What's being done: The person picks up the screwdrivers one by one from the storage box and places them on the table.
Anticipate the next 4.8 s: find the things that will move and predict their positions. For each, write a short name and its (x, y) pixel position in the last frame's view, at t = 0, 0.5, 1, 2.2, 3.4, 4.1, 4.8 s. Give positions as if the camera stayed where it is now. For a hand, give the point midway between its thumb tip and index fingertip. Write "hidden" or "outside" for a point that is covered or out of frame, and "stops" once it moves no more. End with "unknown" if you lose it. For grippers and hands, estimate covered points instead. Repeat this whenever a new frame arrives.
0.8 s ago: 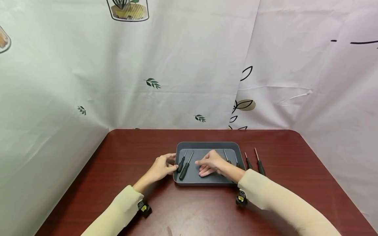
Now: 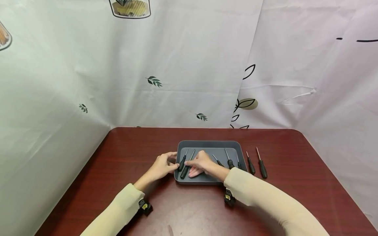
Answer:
long black-handled screwdriver: (187, 166) (187, 166) (189, 166) (195, 164) (200, 162) (208, 160) (217, 158)
right hand: (184, 167) (183, 169) (185, 168) (192, 165) (197, 162) (205, 160) (214, 158)

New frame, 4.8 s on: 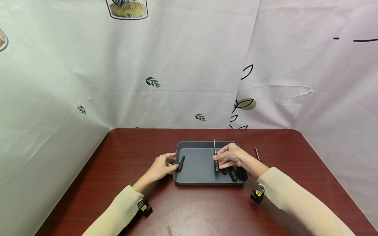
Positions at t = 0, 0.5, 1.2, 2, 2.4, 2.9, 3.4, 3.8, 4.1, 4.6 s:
long black-handled screwdriver: (216, 158) (225, 157) (236, 156) (250, 156) (259, 157) (266, 158) (271, 161) (272, 162) stops
right hand: (213, 159) (222, 157) (233, 157) (248, 156) (257, 158) (265, 160) (271, 163) (272, 166) stops

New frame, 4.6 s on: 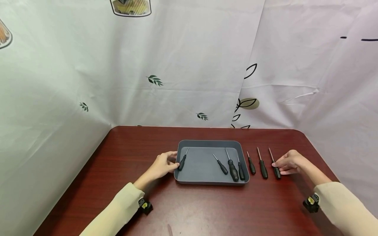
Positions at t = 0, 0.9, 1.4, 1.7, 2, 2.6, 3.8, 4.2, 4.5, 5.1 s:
right hand: (275, 168) (276, 166) (273, 160) (268, 155) (261, 151) (237, 147) (203, 154) (195, 156) (189, 157) (182, 159)

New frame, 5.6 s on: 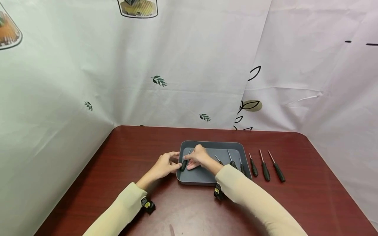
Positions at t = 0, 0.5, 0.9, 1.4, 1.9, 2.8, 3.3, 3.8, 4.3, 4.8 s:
short black-handled screwdriver: (185, 162) (185, 162) (185, 162) (186, 161) (188, 158) (195, 156) (200, 156) (208, 156) (217, 155) (226, 155)
right hand: (183, 161) (181, 162) (183, 161) (183, 161) (185, 158) (191, 156) (197, 156) (205, 155) (214, 155) (223, 154)

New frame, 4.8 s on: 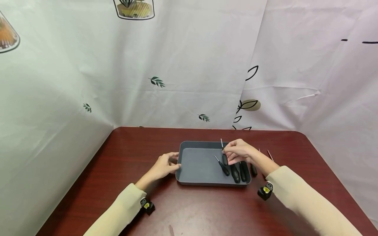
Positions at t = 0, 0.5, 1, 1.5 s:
short black-handled screwdriver: (224, 155) (233, 154) (241, 153) (249, 154)
right hand: (222, 154) (231, 153) (239, 152) (247, 154)

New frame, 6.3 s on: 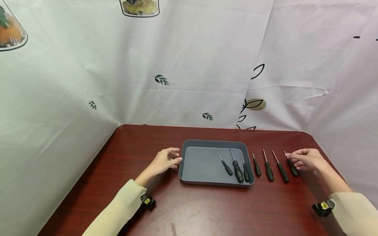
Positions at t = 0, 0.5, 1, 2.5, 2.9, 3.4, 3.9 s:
left hand: (177, 156) (175, 153) (181, 155) (210, 167) (215, 166) (219, 165) (222, 164)
right hand: (288, 158) (277, 156) (260, 153) (246, 156) stops

